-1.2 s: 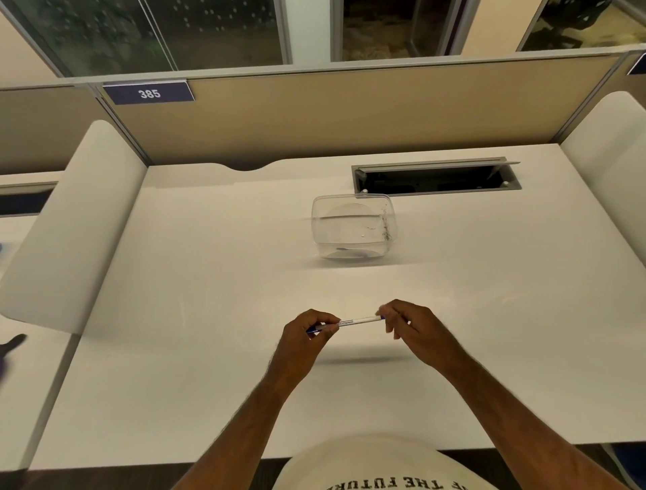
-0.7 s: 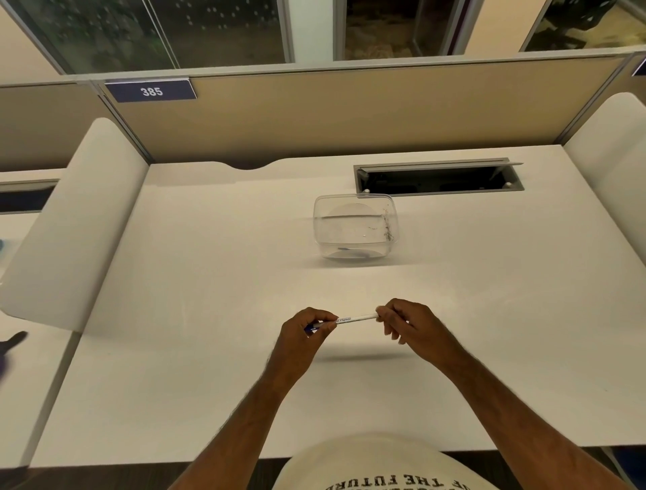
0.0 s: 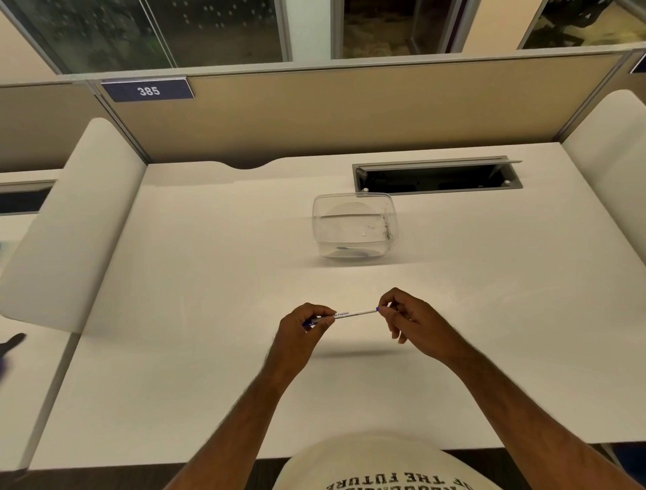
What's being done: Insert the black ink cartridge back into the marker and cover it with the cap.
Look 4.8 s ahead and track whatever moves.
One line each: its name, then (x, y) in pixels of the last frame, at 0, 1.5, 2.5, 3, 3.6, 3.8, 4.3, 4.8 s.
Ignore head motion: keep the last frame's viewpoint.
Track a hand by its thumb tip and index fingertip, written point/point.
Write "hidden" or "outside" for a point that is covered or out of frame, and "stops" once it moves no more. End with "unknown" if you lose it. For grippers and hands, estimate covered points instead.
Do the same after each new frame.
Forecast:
white pen with blue cap: (348, 316) (350, 306) (353, 310) (350, 309) (351, 304) (353, 306) (355, 304) (355, 310)
left hand: (330, 318)/(334, 315) (333, 309)/(335, 305) (336, 310)/(340, 307) (333, 308)/(336, 306) (334, 304)/(337, 303) (335, 306)/(339, 305) stops
right hand: (383, 309)/(383, 314) (380, 299)/(386, 316) (389, 303)/(397, 320) (385, 307)/(398, 322) (389, 304)/(394, 315) (387, 302)/(399, 318) (390, 301)/(397, 314) (392, 307)/(397, 322)

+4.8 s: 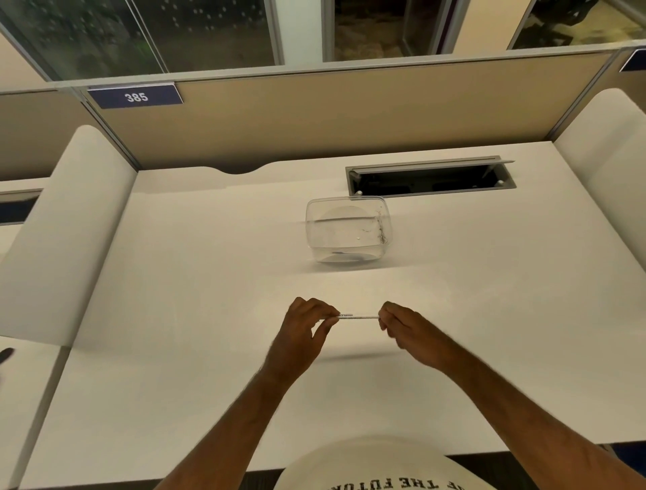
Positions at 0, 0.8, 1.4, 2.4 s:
left hand: (333, 315)/(335, 314) (328, 316)/(330, 313) (316, 319)/(317, 312) (315, 312)/(315, 310)
right hand: (387, 313)/(392, 329) (376, 308)/(371, 309) (387, 314)/(384, 312) (392, 306)/(388, 303)

